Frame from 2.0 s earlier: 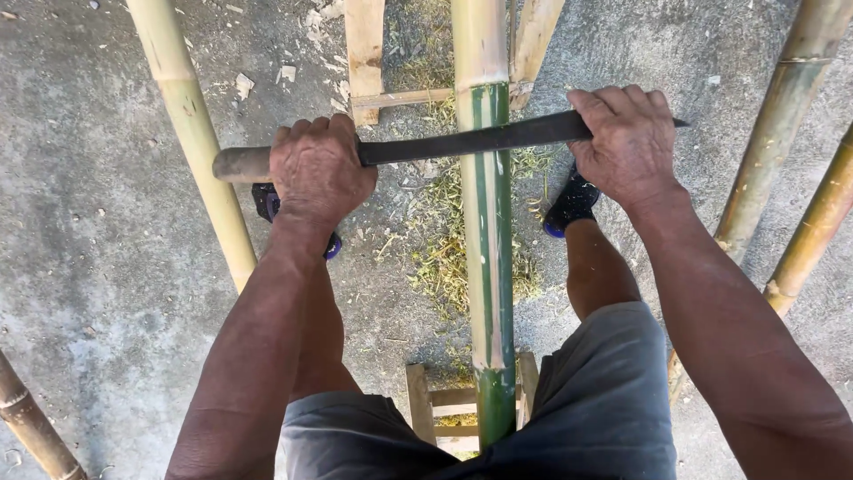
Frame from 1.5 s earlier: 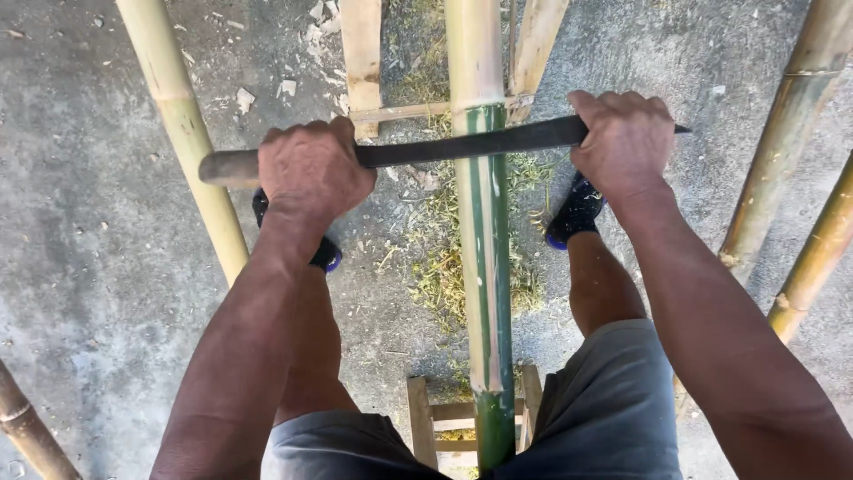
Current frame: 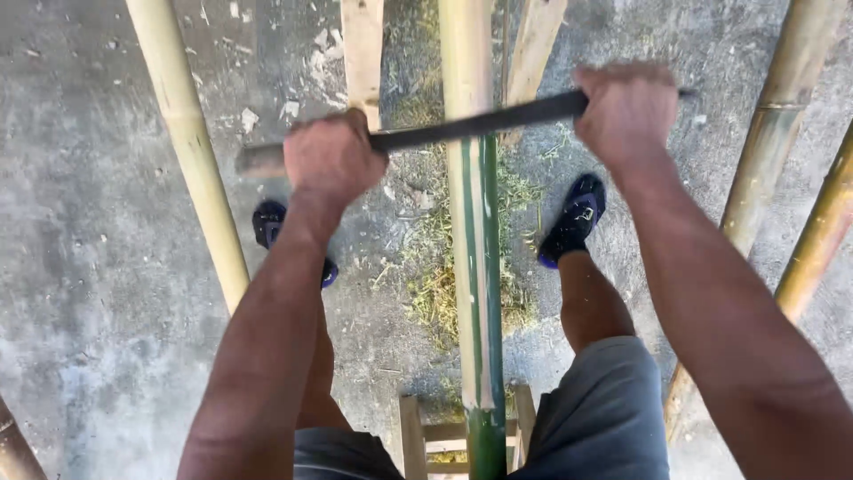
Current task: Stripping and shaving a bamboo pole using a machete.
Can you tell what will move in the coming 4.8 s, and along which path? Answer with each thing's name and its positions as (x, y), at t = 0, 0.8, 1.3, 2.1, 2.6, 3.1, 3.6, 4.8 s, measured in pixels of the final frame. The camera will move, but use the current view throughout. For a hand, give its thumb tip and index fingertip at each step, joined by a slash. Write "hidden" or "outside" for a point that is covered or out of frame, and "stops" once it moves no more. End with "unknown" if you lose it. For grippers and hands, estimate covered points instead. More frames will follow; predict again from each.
machete with wooden handle: (460, 129) (463, 142) (466, 145) (452, 134) (450, 130) (442, 131) (449, 120) (459, 147)
left hand: (369, 124)/(353, 123) (374, 148)/(356, 149) (370, 147)/(357, 155) (374, 115)/(353, 127) (366, 116)/(354, 117) (365, 121)/(355, 125) (366, 124)/(354, 129) (382, 137)/(359, 144)
right hand: (597, 63)/(593, 56) (592, 121)/(596, 107) (592, 104)/(600, 98) (587, 130)/(583, 98) (583, 116)/(581, 98) (579, 116)/(573, 101) (590, 103)/(575, 92) (589, 136)/(580, 110)

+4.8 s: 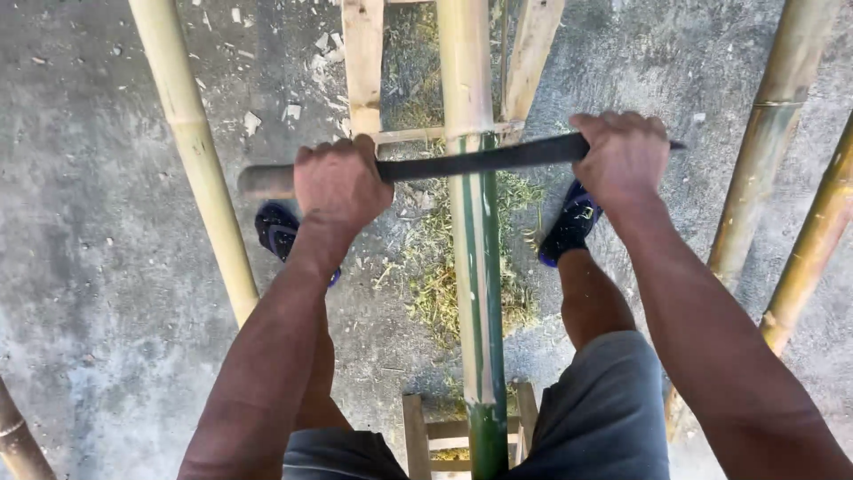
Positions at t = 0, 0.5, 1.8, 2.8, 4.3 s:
machete with wooden handle: (460, 164) (471, 154) (424, 104) (347, 414) (399, 371)
partly peeled green bamboo pole: (477, 253) (477, 253) (477, 253) (477, 253) (497, 258)
left hand: (383, 157)/(361, 164) (376, 158)/(361, 168) (369, 133)/(348, 150) (392, 449)/(403, 456) (425, 404)/(433, 419)
right hand: (589, 150)/(579, 125) (582, 109)/(590, 110) (569, 121)/(560, 102) (478, 378)/(467, 345) (475, 424)/(500, 384)

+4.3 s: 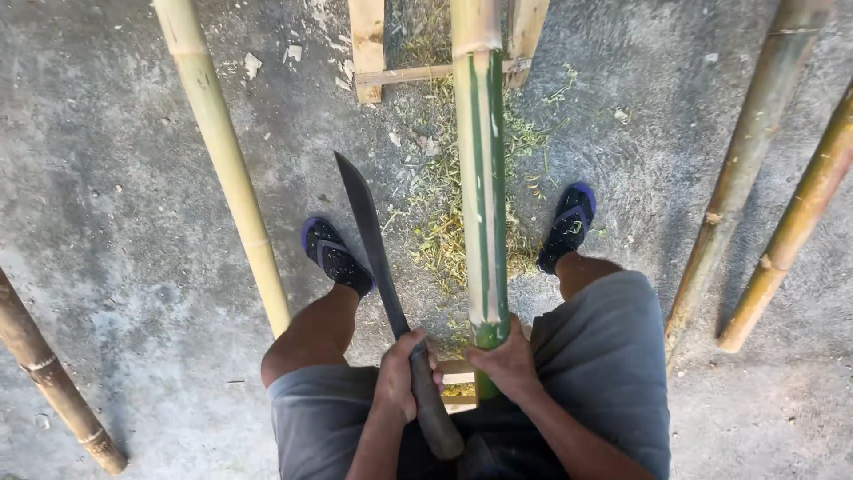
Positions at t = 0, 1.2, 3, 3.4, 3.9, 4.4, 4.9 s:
machete with wooden handle: (391, 300) (492, 325) (405, 53) (414, 100) (427, 188) (431, 251) (427, 251)
partly peeled green bamboo pole: (484, 193) (463, 165) stops
left hand: (416, 330)/(425, 346) (436, 380)/(423, 357) (395, 69)/(360, 82) (400, 113)/(365, 126) (410, 199)/(378, 214) (415, 260)/(391, 266) (414, 258)/(387, 264)
right hand: (467, 353)/(492, 319) (609, 285)/(612, 254) (506, 41)/(535, 34) (506, 84)/(522, 63) (499, 176)/(525, 164) (505, 249)/(528, 232) (495, 250)/(511, 224)

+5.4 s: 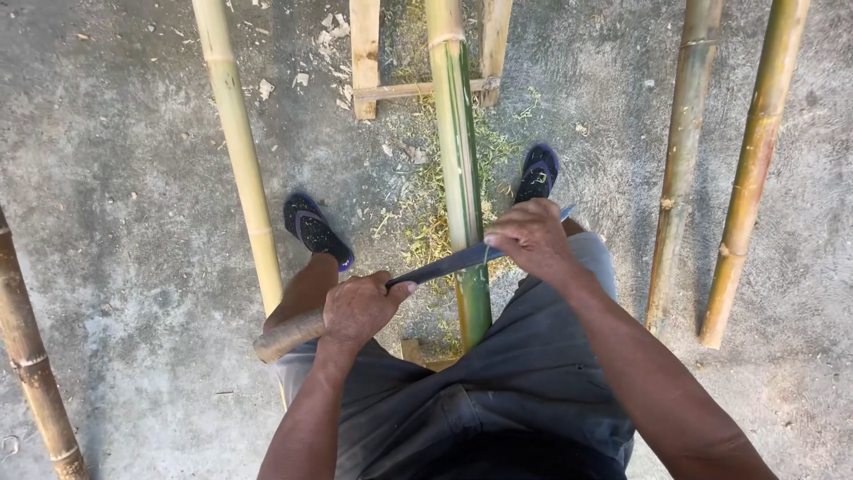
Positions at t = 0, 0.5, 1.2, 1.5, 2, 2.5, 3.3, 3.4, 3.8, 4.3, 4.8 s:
machete with wooden handle: (420, 275) (421, 223) (382, 66) (400, 157) (385, 82) (387, 127) (377, 78) (380, 113) (378, 68) (383, 71) (386, 76)
left hand: (414, 287)/(389, 296) (406, 241)/(378, 252) (370, 78)/(336, 89) (382, 168)/(348, 188) (368, 97)/(333, 116) (367, 129)/(338, 150) (370, 87)/(332, 107) (372, 113)/(335, 135) (372, 76)/(336, 97) (363, 80)/(328, 98) (358, 81)/(333, 95)
right hand: (488, 241)/(491, 238) (528, 186)/(537, 136) (473, 56)/(479, 41) (474, 148)/(495, 141) (465, 74)/(482, 66) (466, 111)/(485, 91) (463, 72)/(474, 62) (467, 103)/(478, 89) (464, 64)/(474, 52) (468, 61)/(478, 47) (471, 58)/(483, 45)

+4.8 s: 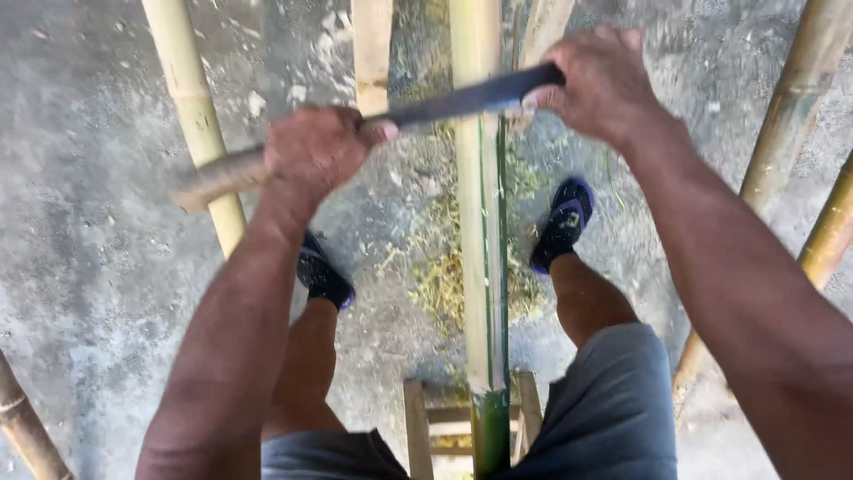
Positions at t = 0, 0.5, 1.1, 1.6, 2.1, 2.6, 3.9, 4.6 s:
machete with wooden handle: (413, 113) (409, 104) (417, 107) (428, 123) (426, 112) (417, 108) (443, 250) (455, 318)
left hand: (378, 123)/(345, 133) (384, 118)/(349, 137) (389, 122)/(354, 132) (388, 137)/(354, 145) (391, 130)/(364, 138) (391, 131)/(357, 144) (418, 269)/(388, 270) (433, 330)/(409, 331)
right hand: (525, 93)/(542, 74) (529, 85)/(542, 68) (539, 86)/(547, 69) (534, 90)/(550, 68) (529, 86)/(541, 68) (531, 97)/(549, 82) (531, 246)/(550, 223) (548, 311)/(563, 287)

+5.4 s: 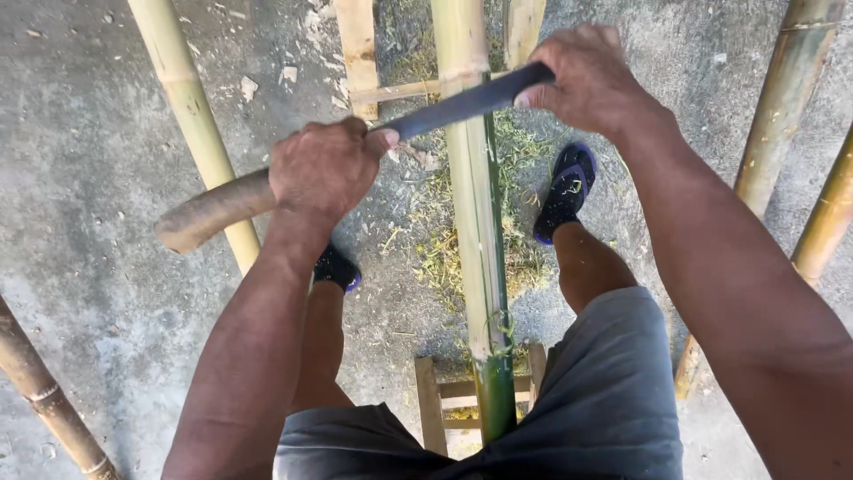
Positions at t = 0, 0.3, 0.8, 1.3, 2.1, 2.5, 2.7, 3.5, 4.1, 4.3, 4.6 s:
machete with wooden handle: (407, 127) (407, 114) (427, 218) (441, 317) (437, 282) (435, 245) (429, 146) (426, 90) (441, 159) (444, 212) (452, 274)
left hand: (392, 123)/(355, 151) (394, 131)/(359, 151) (407, 238)/(382, 249) (430, 332)/(404, 332) (421, 296)/(390, 308) (415, 259)/(386, 269) (407, 162)/(377, 183) (406, 108)/(376, 122) (418, 180)/(394, 189) (425, 232)/(396, 234) (431, 292)/(401, 296)
right hand: (522, 101)/(526, 86) (520, 80)/(530, 56) (518, 198)/(535, 176) (537, 301)/(553, 275) (524, 265)/(541, 245) (526, 235)/(543, 207) (535, 134)/(549, 112) (537, 55)/(580, 33) (546, 139)/(563, 116) (542, 202)/(570, 171) (542, 272)/(571, 247)

